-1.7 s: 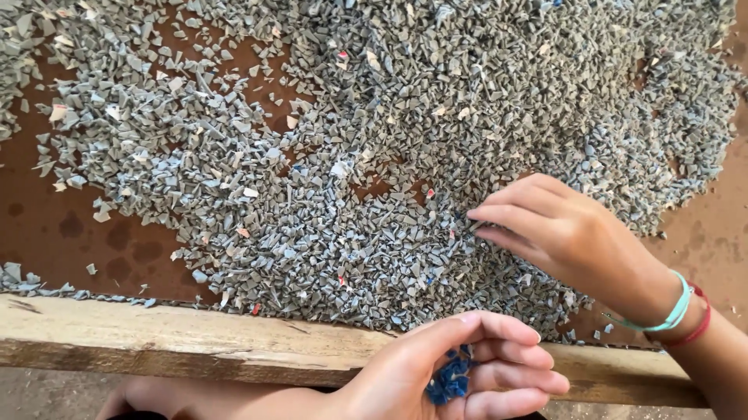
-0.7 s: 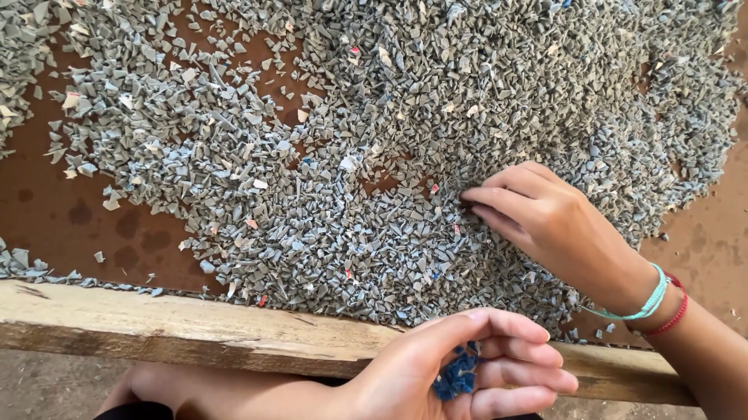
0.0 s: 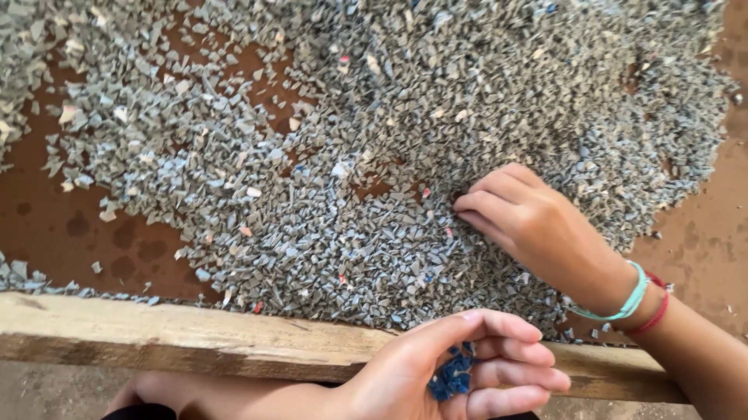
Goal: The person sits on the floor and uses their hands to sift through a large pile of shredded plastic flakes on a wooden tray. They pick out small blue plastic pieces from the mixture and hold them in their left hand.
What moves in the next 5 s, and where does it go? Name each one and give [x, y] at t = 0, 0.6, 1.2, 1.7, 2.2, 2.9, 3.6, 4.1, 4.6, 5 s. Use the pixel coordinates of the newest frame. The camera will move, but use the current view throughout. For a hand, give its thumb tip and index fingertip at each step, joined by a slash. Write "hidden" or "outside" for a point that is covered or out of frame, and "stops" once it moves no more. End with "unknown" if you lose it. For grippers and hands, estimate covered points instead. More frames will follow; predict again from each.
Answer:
handful of blue plastic pieces: [451, 373] [456, 345] [449, 340] [448, 348] [446, 352] [448, 355] [422, 369] [382, 366] [378, 362] [384, 361]
pile of grey plastic flakes: [442, 152] [442, 152] [442, 152] [436, 154] [438, 153] [443, 153] [429, 154] [350, 171] [352, 160] [352, 160]
left hand: [493, 312]/[529, 342] [470, 283]/[514, 286] [463, 280]/[507, 287] [469, 288]/[512, 300] [470, 291]/[515, 306] [472, 294]/[517, 310] [456, 302]/[494, 324] [412, 296]/[451, 317] [412, 293]/[450, 316] [415, 293]/[458, 315]
right hand: [462, 218]/[462, 210] [525, 361]/[518, 367] [534, 283]/[526, 197] [599, 174]/[616, 103] [517, 261]/[517, 173] [497, 270]/[504, 180] [402, 230]/[385, 161] [277, 244]/[246, 149] [352, 92]/[342, 67] [354, 153]/[358, 143]

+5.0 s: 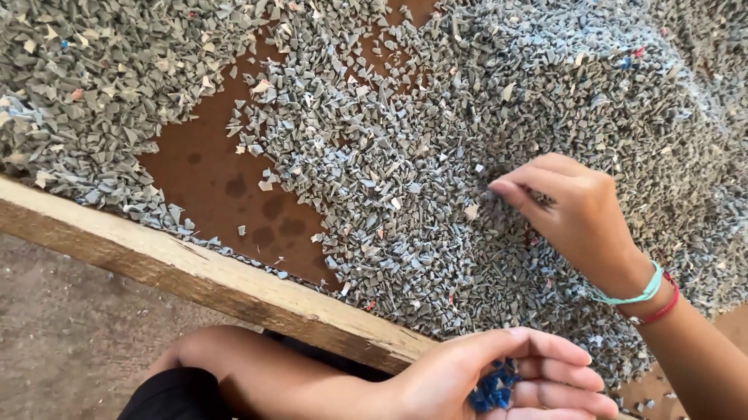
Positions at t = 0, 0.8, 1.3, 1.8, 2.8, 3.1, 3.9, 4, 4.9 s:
handful of blue plastic pieces: [493, 387] [496, 389] [480, 356] [473, 343] [482, 357] [486, 358] [488, 361] [487, 360] [483, 341]
small blue plastic flake: hidden hidden [550, 202] [509, 234] hidden hidden hidden hidden hidden
left hand: [537, 333]/[579, 363] [540, 335]/[580, 365] [510, 297]/[546, 312] [491, 281]/[534, 293] [519, 303]/[558, 322] [525, 306]/[560, 325] [528, 314]/[562, 329] [527, 313]/[563, 328] [506, 288]/[549, 286]
right hand: [497, 191]/[499, 183] [495, 180]/[493, 163] [553, 216]/[559, 208] [527, 230]/[523, 227] [523, 166]/[525, 146] [512, 170]/[513, 153] [516, 174]/[523, 159] [526, 175]/[534, 163] [555, 340]/[527, 321]

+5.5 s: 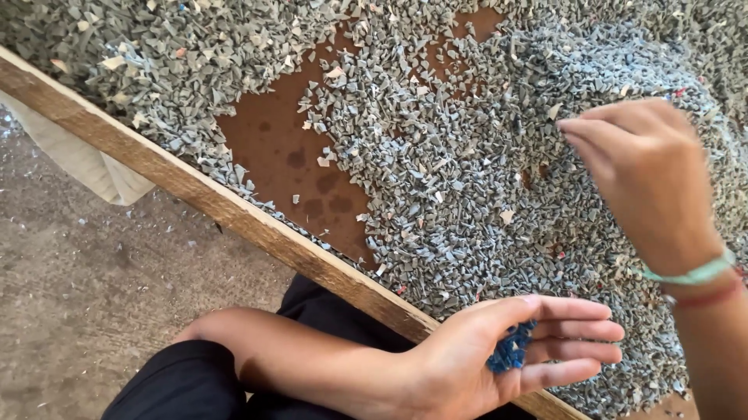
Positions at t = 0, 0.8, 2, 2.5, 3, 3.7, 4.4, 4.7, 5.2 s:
handful of blue plastic pieces: [510, 348] [511, 355] [560, 414] [494, 379] [480, 368] [502, 318] [519, 307] [527, 337] [505, 325]
pile of grey plastic flakes: [532, 205] [532, 205] [532, 205] [550, 220] [547, 217] [562, 216] stops
small blue plastic flake: hidden [537, 133] outside hidden hidden hidden hidden hidden hidden
left hand: [550, 300]/[605, 315] [555, 312]/[607, 323] [610, 377]/[653, 390] [517, 326]/[568, 324] [502, 316]/[548, 318] [519, 269]/[556, 265] [533, 260]/[566, 255] [549, 288]/[589, 287] [529, 276]/[554, 273]
right hand: [564, 132]/[568, 124] [538, 146]/[545, 144] outside [565, 288]/[579, 204] [569, 401]/[555, 293] [618, 254]/[632, 233] [710, 276]/[709, 269] [595, 362]/[584, 334] outside

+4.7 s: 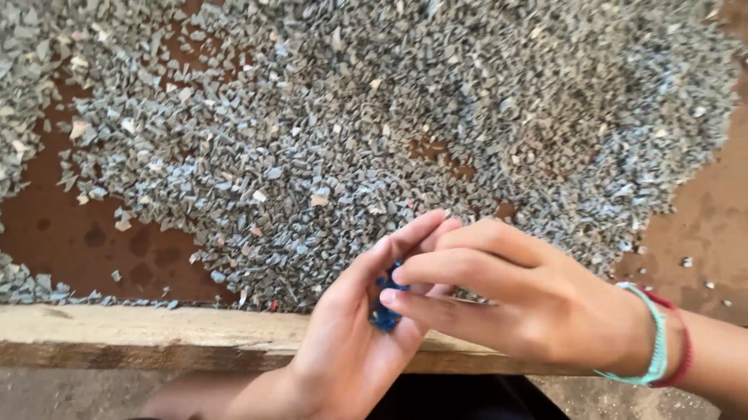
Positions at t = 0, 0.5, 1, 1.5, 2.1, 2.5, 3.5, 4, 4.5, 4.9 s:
handful of blue plastic pieces: [386, 303] [374, 295] [372, 294] [377, 297] [376, 296] [376, 296] [385, 301] [380, 299] stops
left hand: [388, 242]/[439, 216] [372, 236]/[417, 211] [368, 237]/[415, 215] [372, 241]/[424, 225] [371, 240]/[420, 225] [371, 238]/[420, 224] [384, 244]/[436, 227] [376, 241]/[427, 226] [373, 242]/[424, 226] [371, 242]/[421, 230]
right hand: [424, 315]/[400, 291] [672, 73]/[668, 51] [477, 185]/[474, 108] [554, 171]/[569, 83] [510, 118]/[509, 91] [555, 90]/[550, 77] [540, 170]/[536, 152] [555, 151]/[543, 141] [555, 158]/[552, 148] [554, 160]/[559, 147]

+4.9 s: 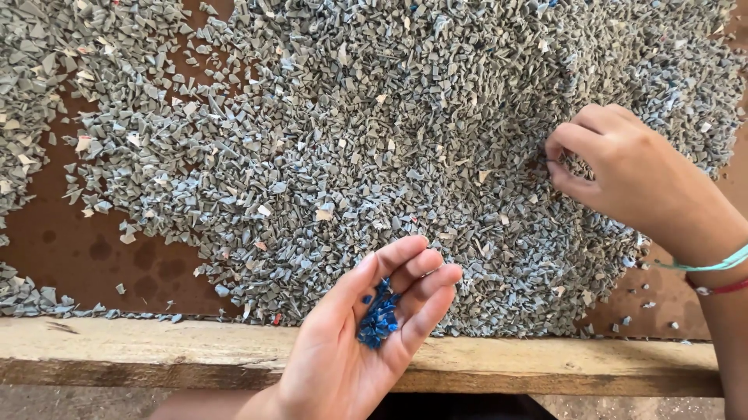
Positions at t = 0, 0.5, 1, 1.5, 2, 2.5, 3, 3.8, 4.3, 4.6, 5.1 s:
handful of blue plastic pieces: [378, 316] [389, 314] [397, 320] [388, 322] [389, 323] [389, 324] [390, 325] [388, 323] [389, 322] [398, 319] [404, 327]
small blue plastic flake: hidden hidden hidden hidden hidden hidden hidden [582, 93] [563, 104] hidden hidden
left hand: [371, 258]/[421, 245] [389, 259]/[434, 234] [400, 265]/[451, 249] [389, 265]/[444, 254] [390, 265]/[445, 256] [389, 266]/[445, 259] [391, 266]/[446, 259] [389, 266]/[443, 258] [390, 263]/[445, 256] [399, 266]/[451, 244] [407, 269]/[465, 259]
right hand: [555, 173]/[560, 161] [558, 229]/[533, 219] [551, 137]/[546, 123] [554, 118]/[554, 101] [512, 129]/[510, 98] [539, 117]/[541, 101] [538, 117]/[539, 101] [592, 101]/[588, 86] [570, 116]/[566, 98] [522, 306]/[455, 293] [514, 121]/[523, 113]

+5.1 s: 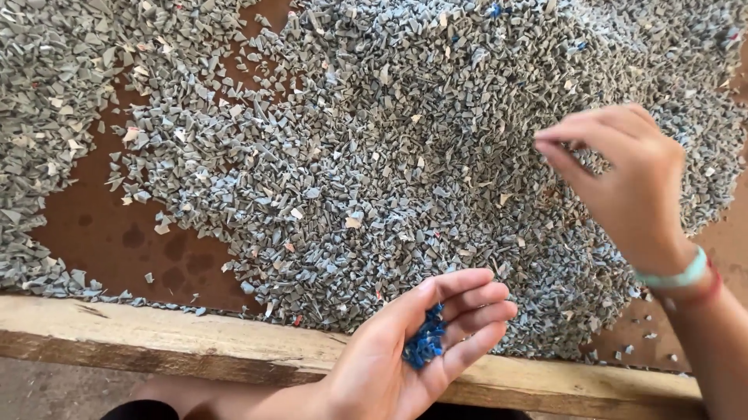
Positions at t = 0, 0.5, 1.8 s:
left hand: [433, 282]/[488, 278] [430, 284]/[487, 288] [426, 288]/[476, 290]
right hand: [539, 151]/[548, 144] [537, 146]/[539, 124] [533, 152]/[540, 135]

